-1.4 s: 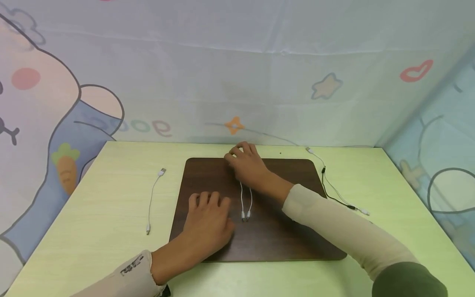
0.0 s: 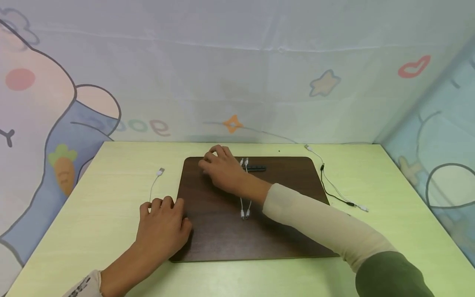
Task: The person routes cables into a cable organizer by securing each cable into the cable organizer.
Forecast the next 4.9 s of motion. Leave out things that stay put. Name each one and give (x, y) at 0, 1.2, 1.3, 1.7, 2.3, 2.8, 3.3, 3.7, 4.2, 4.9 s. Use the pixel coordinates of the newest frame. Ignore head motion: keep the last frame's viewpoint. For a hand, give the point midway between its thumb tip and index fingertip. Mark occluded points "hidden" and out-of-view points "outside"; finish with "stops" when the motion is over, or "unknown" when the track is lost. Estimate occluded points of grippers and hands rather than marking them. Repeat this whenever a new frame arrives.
short white USB cable: (151, 196) (151, 196) (151, 196) (151, 196) (152, 199) (162, 197) (162, 198) (163, 197) (161, 197) (163, 193)
left hand: (183, 215) (156, 219) (154, 219) (150, 219) (150, 221) (152, 221) (152, 221) (152, 221) (151, 221) (158, 219)
right hand: (204, 167) (185, 171) (185, 171) (183, 171) (181, 173) (176, 173) (178, 173) (177, 171) (178, 169) (178, 166)

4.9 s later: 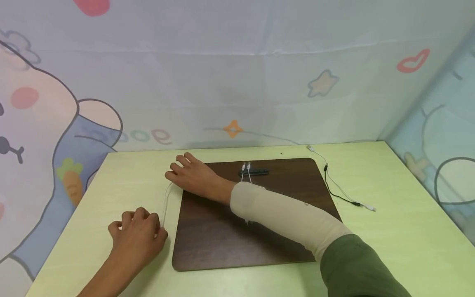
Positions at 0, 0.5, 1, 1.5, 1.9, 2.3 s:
short white USB cable: (166, 201) (179, 201) (187, 199) (203, 197) (213, 194) (224, 193)
left hand: (163, 227) (175, 225) (187, 224) (199, 223) (208, 222) (218, 220)
right hand: (180, 173) (190, 170) (200, 168) (215, 165) (224, 164) (232, 163)

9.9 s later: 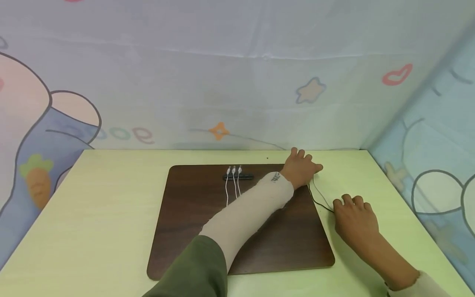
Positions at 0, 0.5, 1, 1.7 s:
short black USB cable: (315, 201) (319, 201) (317, 202) (296, 198)
left hand: (308, 170) (309, 169) (307, 168) (283, 164)
right hand: (334, 210) (338, 213) (334, 213) (308, 212)

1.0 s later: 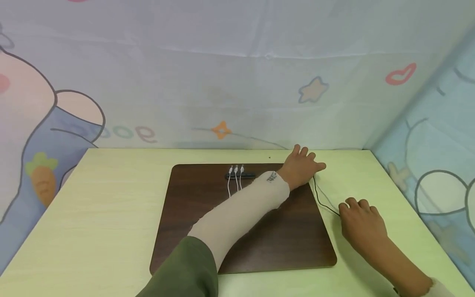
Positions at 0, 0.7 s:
short black USB cable: (319, 202) (298, 198)
left hand: (309, 168) (285, 164)
right hand: (336, 213) (310, 212)

